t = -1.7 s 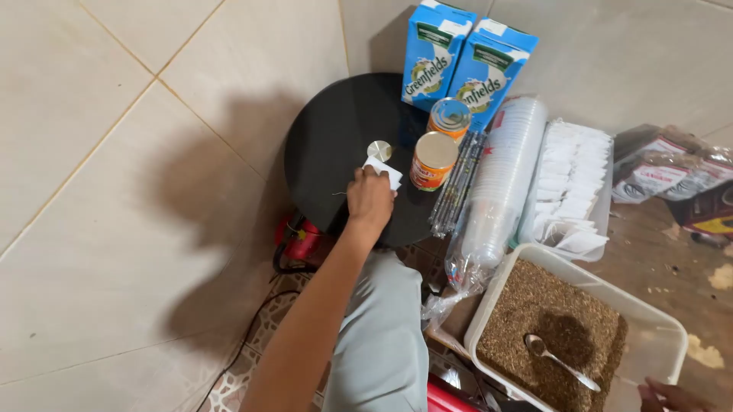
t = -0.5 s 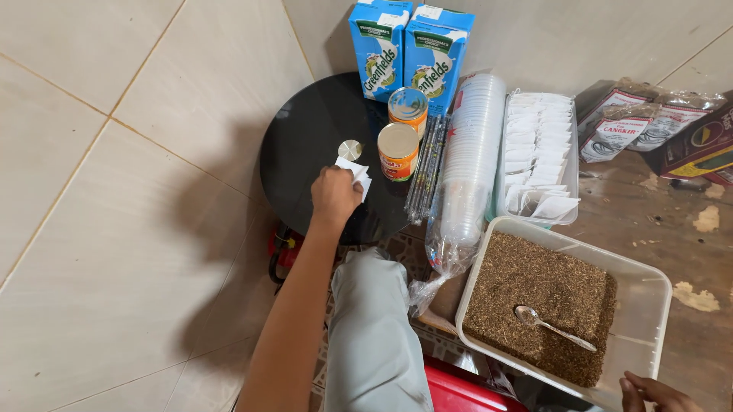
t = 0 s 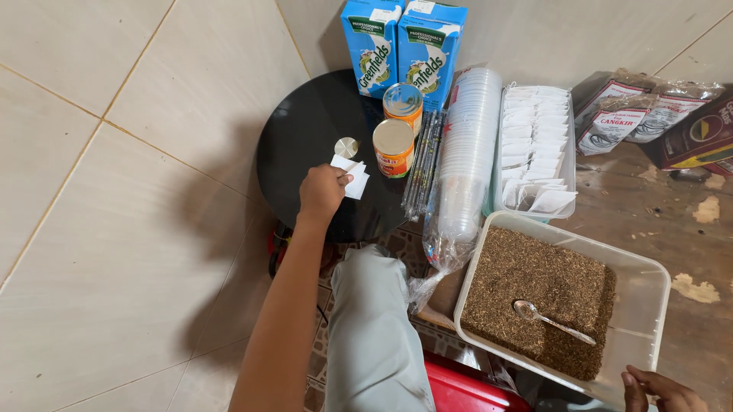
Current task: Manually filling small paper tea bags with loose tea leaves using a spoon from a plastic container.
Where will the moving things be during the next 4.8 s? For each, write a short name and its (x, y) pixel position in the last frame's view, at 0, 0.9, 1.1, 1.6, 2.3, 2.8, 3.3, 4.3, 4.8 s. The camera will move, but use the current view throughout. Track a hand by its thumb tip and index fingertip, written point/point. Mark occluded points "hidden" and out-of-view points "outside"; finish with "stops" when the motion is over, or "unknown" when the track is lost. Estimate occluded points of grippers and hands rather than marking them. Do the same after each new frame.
white paper tea bag: (346, 171) (348, 169) (347, 164) (326, 150) (315, 129) (502, 275) (532, 314) (546, 349) (545, 328)
left hand: (346, 176)/(338, 190) (350, 169)/(335, 172) (345, 157)/(332, 180) (323, 145)/(322, 148) (313, 139)/(310, 139) (488, 278)/(482, 278) (537, 326)/(541, 294) (546, 353)/(560, 338) (536, 337)/(533, 322)
right hand: (628, 373)/(628, 367) (630, 377)/(632, 371) (630, 378)/(632, 373) (627, 375)/(624, 370) (608, 369)/(605, 382) (522, 306)/(525, 289) (542, 339)/(543, 330) (557, 364)/(550, 345) (549, 354)/(562, 331)

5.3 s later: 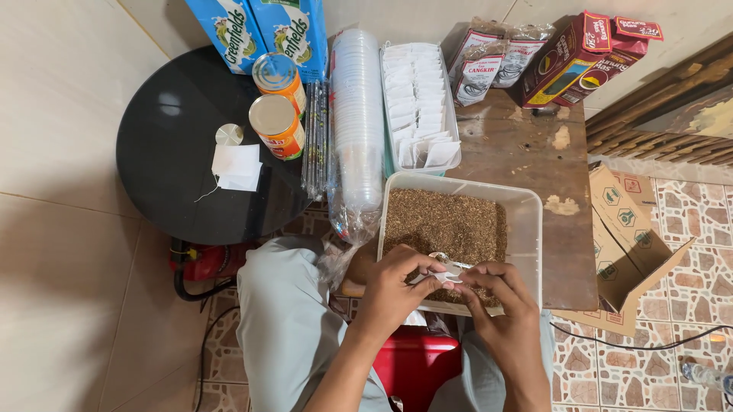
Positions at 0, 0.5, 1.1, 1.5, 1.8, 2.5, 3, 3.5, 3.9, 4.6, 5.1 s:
white paper tea bag: (446, 275) (449, 284) (441, 283) (440, 286) (442, 284) (443, 283) (422, 265) (417, 259) (419, 259) (408, 255) (407, 255)
metal spoon: (459, 264) (459, 264) (459, 264) (459, 264) (459, 264) (459, 264) (459, 264) (461, 263) (458, 264) (474, 257) (478, 236)
left hand: (443, 282)/(442, 268) (442, 288)/(456, 274) (440, 289)/(447, 272) (442, 296)/(447, 275) (434, 295)/(448, 271) (437, 290)/(452, 269) (439, 271)/(430, 254) (435, 267)/(423, 247) (437, 265)/(426, 248) (423, 259)/(413, 242) (418, 261)/(410, 242)
right hand: (461, 291)/(461, 281) (469, 294)/(458, 290) (456, 296)/(451, 287) (449, 307)/(446, 294) (440, 306)/(444, 292) (450, 297)/(452, 300) (490, 272)/(487, 262) (489, 268)/(484, 269) (492, 271)/(483, 266) (499, 264)/(501, 254) (488, 247)/(491, 237)

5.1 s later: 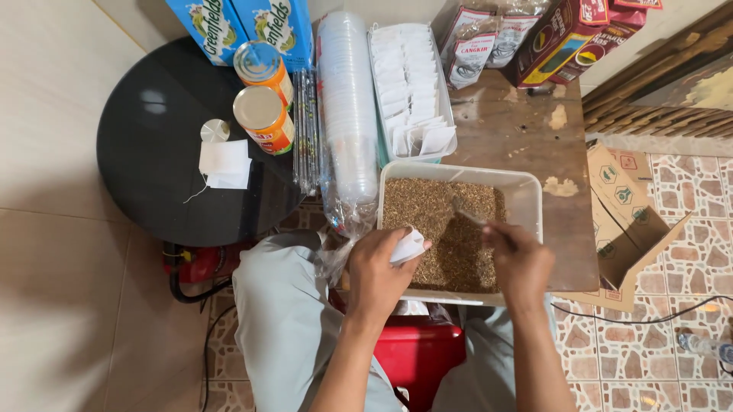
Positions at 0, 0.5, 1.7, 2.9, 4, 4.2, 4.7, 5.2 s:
white paper tea bag: (407, 246) (406, 247) (402, 246) (405, 247) (405, 247) (407, 246) (423, 243) (434, 237)
metal spoon: (478, 223) (497, 249) (433, 233) (460, 259) (465, 250) (466, 246) (516, 240) (499, 235)
left hand: (418, 252)/(408, 233) (418, 252)/(408, 232) (421, 248)/(405, 234) (414, 253)/(405, 231) (413, 253)/(405, 231) (414, 253)/(406, 232) (427, 251)/(426, 227) (438, 250)/(439, 218)
right hand: (488, 233)/(491, 223) (520, 268)/(521, 260) (452, 250)/(453, 244) (478, 281)/(477, 273) (481, 270)/(485, 259) (491, 269)/(492, 261) (553, 252)/(549, 249) (543, 241)/(540, 236)

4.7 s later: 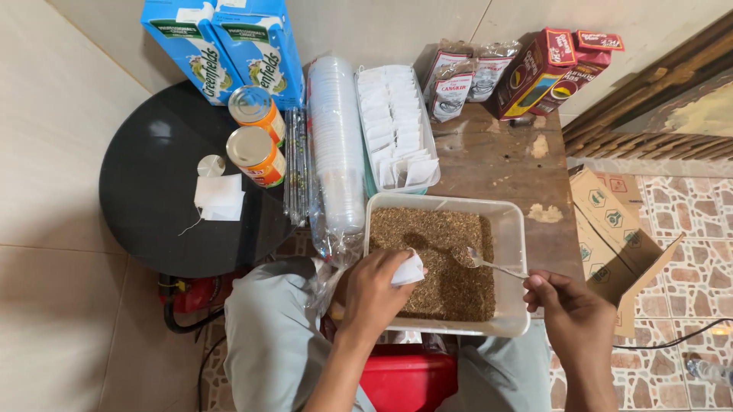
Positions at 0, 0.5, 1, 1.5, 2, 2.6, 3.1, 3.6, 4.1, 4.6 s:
white paper tea bag: (408, 270) (419, 264) (429, 275) (426, 273) (425, 274) (393, 255) (400, 260) (416, 269) stops
metal spoon: (496, 267) (479, 262) (476, 269) (465, 267) (463, 276) (445, 272) (463, 268) (488, 268) stops
left hand: (412, 278)/(410, 254) (424, 277)/(423, 245) (447, 290)/(436, 256) (435, 286)/(429, 255) (443, 284)/(430, 264) (407, 267)/(396, 239) (410, 272)/(403, 241) (423, 284)/(420, 248) stops
right hand: (535, 277)/(532, 275) (523, 267)/(521, 262) (514, 268)/(515, 260) (495, 273)/(504, 252) (487, 292)/(493, 280) (469, 279)/(469, 274) (497, 272)/(485, 269) (533, 270)/(519, 271) (535, 269)/(520, 268) (539, 270)/(524, 271)

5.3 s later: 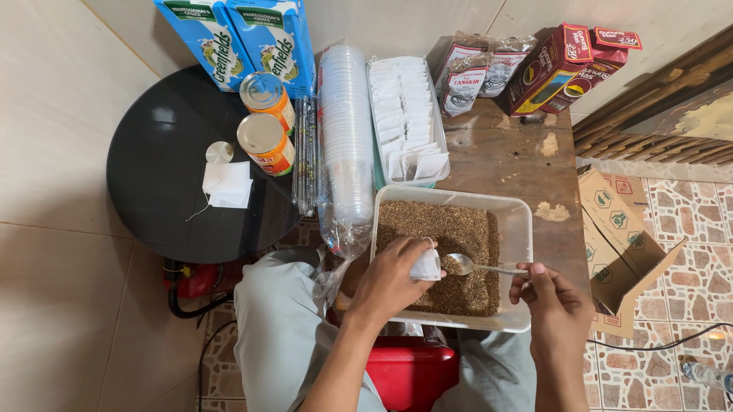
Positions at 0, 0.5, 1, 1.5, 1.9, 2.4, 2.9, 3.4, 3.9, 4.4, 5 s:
white paper tea bag: (425, 265) (428, 269) (410, 249) (403, 246) (405, 245) (406, 246) (399, 247) stops
metal spoon: (484, 268) (464, 272) (487, 265) (437, 275) (452, 265) (437, 255) (430, 256) (427, 275) (427, 274) (472, 257) (483, 260)
left hand: (431, 280)/(432, 243) (437, 281)/(439, 247) (426, 264)/(418, 234) (425, 255)/(413, 230) (418, 258)/(412, 227) stops
right hand: (536, 266)/(520, 268) (494, 289)/(489, 277) (520, 274)/(515, 272) (458, 276)/(455, 277) (475, 271)/(468, 269) (457, 256)/(450, 267) (453, 253)/(445, 261) (452, 271)/(446, 272) (453, 272)/(447, 270) (498, 263)/(488, 265) (508, 265)/(498, 265)

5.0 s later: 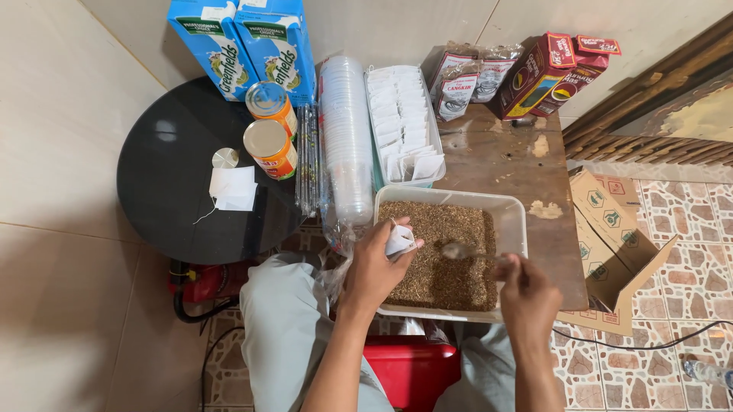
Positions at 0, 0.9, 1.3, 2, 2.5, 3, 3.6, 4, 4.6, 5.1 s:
white paper tea bag: (399, 240) (401, 240) (401, 240) (399, 243) (406, 245) (417, 251) (421, 254) stops
metal spoon: (481, 255) (440, 269) (452, 275) (460, 242) (482, 256) (493, 256) (497, 259) (503, 260) (513, 257) (510, 259)
left hand: (420, 248)/(408, 224) (419, 249)/(409, 223) (421, 249)/(410, 222) (421, 247)/(409, 220) (417, 257)/(414, 227) (424, 263)/(422, 230) (426, 270)/(426, 228) (426, 271)/(427, 230) stops
right hand: (505, 259)/(496, 260) (468, 267)/(460, 272) (481, 275)/(475, 275) (491, 238)/(483, 241) (502, 254)/(495, 258) (533, 258)/(519, 260) (535, 256)/(521, 261) (541, 261)/(529, 265) (554, 257)/(541, 265) (549, 260)/(532, 264)

